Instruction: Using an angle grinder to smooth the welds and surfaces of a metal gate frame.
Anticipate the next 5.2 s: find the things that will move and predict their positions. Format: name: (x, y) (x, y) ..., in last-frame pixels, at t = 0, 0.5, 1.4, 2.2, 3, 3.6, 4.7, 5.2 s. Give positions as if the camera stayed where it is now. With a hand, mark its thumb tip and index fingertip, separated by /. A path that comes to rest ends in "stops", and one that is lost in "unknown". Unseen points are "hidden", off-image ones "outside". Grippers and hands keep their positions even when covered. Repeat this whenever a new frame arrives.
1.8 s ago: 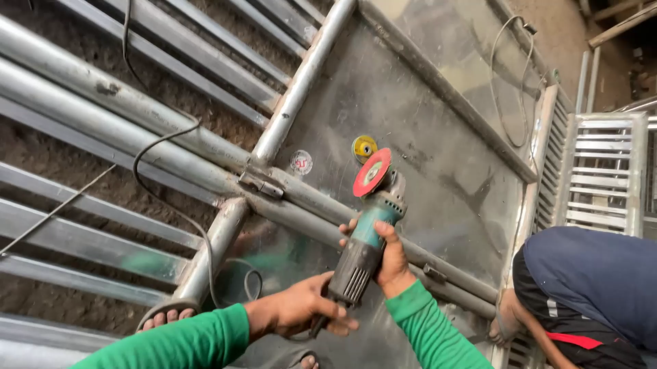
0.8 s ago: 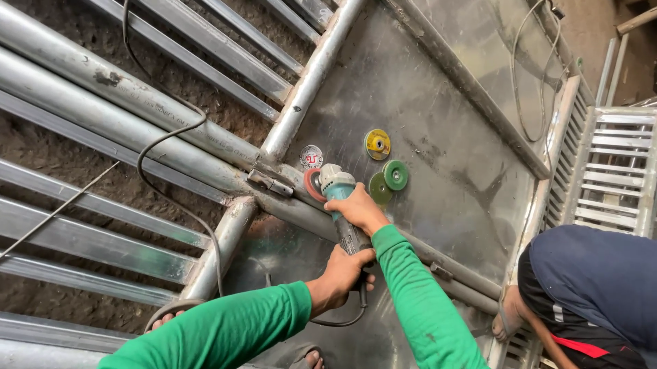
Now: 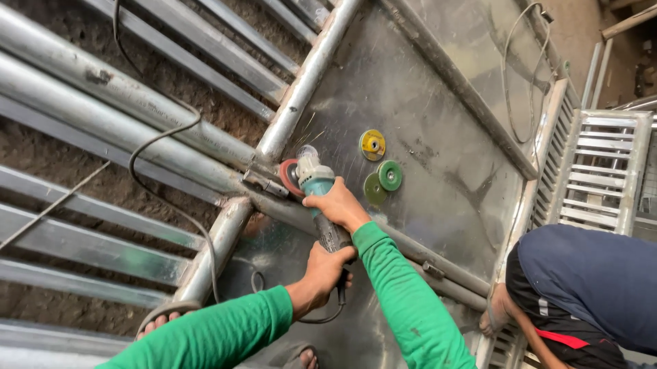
teal angle grinder with red disc: (321, 196) (307, 184) (289, 173) (283, 164) (287, 158) (298, 183) (318, 197) (315, 198)
left hand: (359, 255)/(343, 251) (351, 245)/(328, 237) (334, 225)/(316, 223) (341, 214)/(325, 215) (344, 203)/(332, 206) (344, 223)/(333, 224) (368, 246)/(361, 250) (365, 252)/(356, 255)
right hand: (301, 203)/(334, 185) (293, 192)/(330, 164) (274, 182)/(308, 150) (274, 175)/(302, 138) (283, 170)/(305, 128) (288, 195)/(315, 160) (305, 209)/(327, 183) (302, 211)/(323, 188)

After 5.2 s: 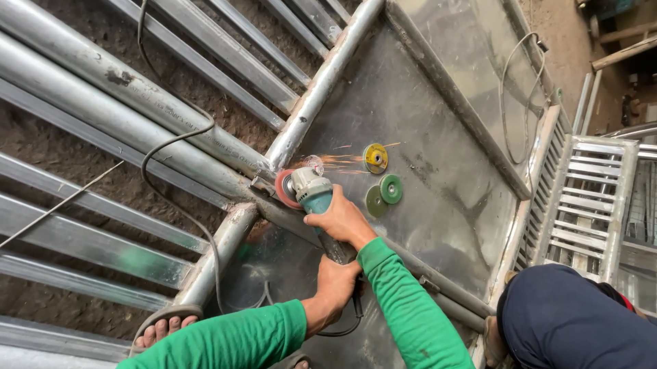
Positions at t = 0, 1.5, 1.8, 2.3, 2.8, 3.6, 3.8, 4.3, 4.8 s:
teal angle grinder with red disc: (320, 206) (325, 141) (323, 137) (385, 95) (352, 89) (330, 77) (331, 75) (326, 78) (322, 88)
left hand: (367, 262)/(358, 264) (353, 199)/(330, 189) (365, 194)/(345, 185) (428, 160)/(388, 163) (394, 129)/(378, 121) (383, 110)/(375, 114) (381, 107)/(376, 110) (379, 106)/(368, 109) (380, 105)/(373, 119)
right hand: (307, 219)/(328, 197) (309, 147)/(343, 125) (306, 143)/(339, 119) (360, 93)/(400, 71) (343, 99)/(360, 55) (324, 91)/(333, 49) (322, 89)/(334, 51) (319, 91)/(328, 54) (312, 104)/(325, 62)

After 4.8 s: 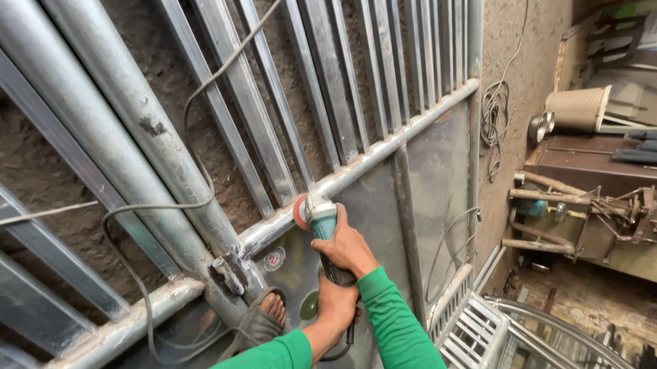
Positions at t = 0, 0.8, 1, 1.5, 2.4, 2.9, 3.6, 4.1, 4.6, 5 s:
teal angle grinder with red disc: (324, 232) (312, 240) (312, 240) (311, 243) (301, 254) (297, 252) (299, 250) (297, 247) (295, 249) (302, 245)
left hand: (365, 281)/(352, 283) (350, 296)/(333, 295) (354, 290)/(331, 289) (357, 281)/(337, 282) (351, 300)/(333, 300) (349, 301)/(323, 302) (356, 295)/(331, 296) (356, 294)/(333, 293) (358, 294)/(333, 295) (357, 292)/(331, 287)
right hand: (310, 244)/(336, 205) (296, 255)/(324, 213) (303, 253)/(322, 214) (301, 257)/(319, 216) (295, 271)/(307, 228) (288, 270)/(299, 225) (290, 267)/(301, 226) (288, 266)/(302, 218) (286, 270)/(297, 221) (291, 263)/(307, 215)

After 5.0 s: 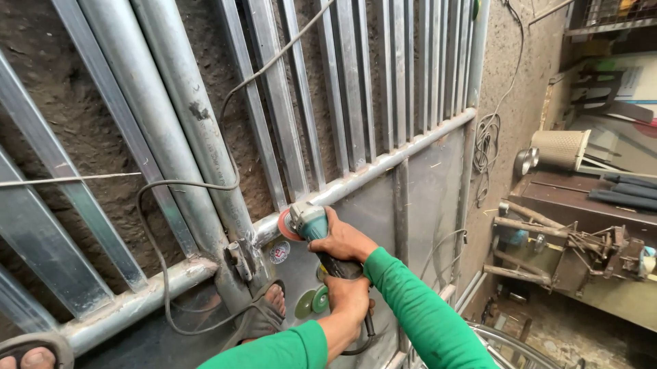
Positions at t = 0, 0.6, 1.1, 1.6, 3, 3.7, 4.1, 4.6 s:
teal angle grinder with red disc: (318, 234) (330, 228) (366, 223) (355, 219) (367, 214) (367, 203) (366, 207) (382, 207)
left hand: (367, 280)/(341, 276) (379, 271)/(355, 270) (414, 255)/(399, 246) (401, 244)/(392, 236) (415, 235)/(407, 231) (413, 222)/(408, 220) (411, 229)/(407, 225) (418, 236)/(414, 232)
right hand: (310, 247)/(324, 207) (321, 243)/(333, 200) (363, 236)/(360, 201) (353, 236)/(349, 195) (365, 230)/(361, 190) (368, 218)/(362, 183) (366, 224)/(363, 184) (379, 220)/(383, 186)

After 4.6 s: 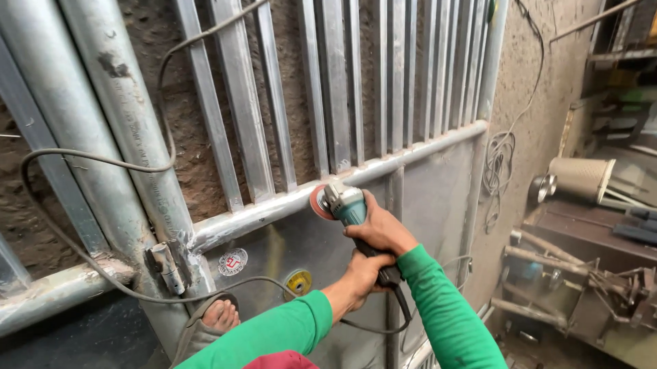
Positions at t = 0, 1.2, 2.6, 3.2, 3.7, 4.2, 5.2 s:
teal angle grinder with red disc: (354, 217) (360, 207) (375, 217) (452, 233) (424, 142) (373, 199) (361, 180)
left hand: (395, 258)/(392, 253) (402, 244)/(389, 243) (411, 263)/(411, 260) (432, 294)/(406, 246) (389, 200)/(380, 176) (362, 241)/(344, 215) (355, 221)/(339, 204)
right hand: (346, 233)/(358, 193) (349, 221)/(368, 185) (365, 230)/(382, 199) (451, 225)/(451, 225) (425, 132)/(427, 143) (367, 189)/(390, 206) (353, 170)/(383, 184)

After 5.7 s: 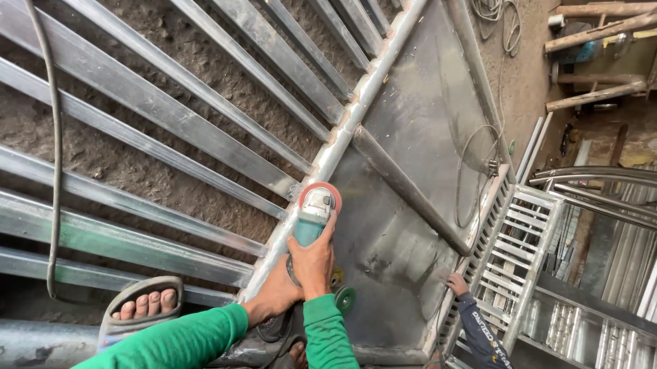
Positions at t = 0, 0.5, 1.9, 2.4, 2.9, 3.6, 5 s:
teal angle grinder with red disc: (309, 231) (306, 237) (302, 239) (311, 231) (306, 237) (320, 208) (318, 199)
left hand: (319, 285)/(303, 255) (317, 295)/(305, 266) (319, 294)/(306, 278) (327, 285)/(316, 263) (324, 295)/(316, 268) (333, 269)/(310, 241) (337, 255)/(317, 243)
right hand: (291, 237)/(335, 212) (288, 246)/(332, 219) (282, 251)/(327, 220) (292, 241)/(337, 209) (287, 248)/(330, 216) (298, 216)/(345, 191) (301, 209)/(344, 181)

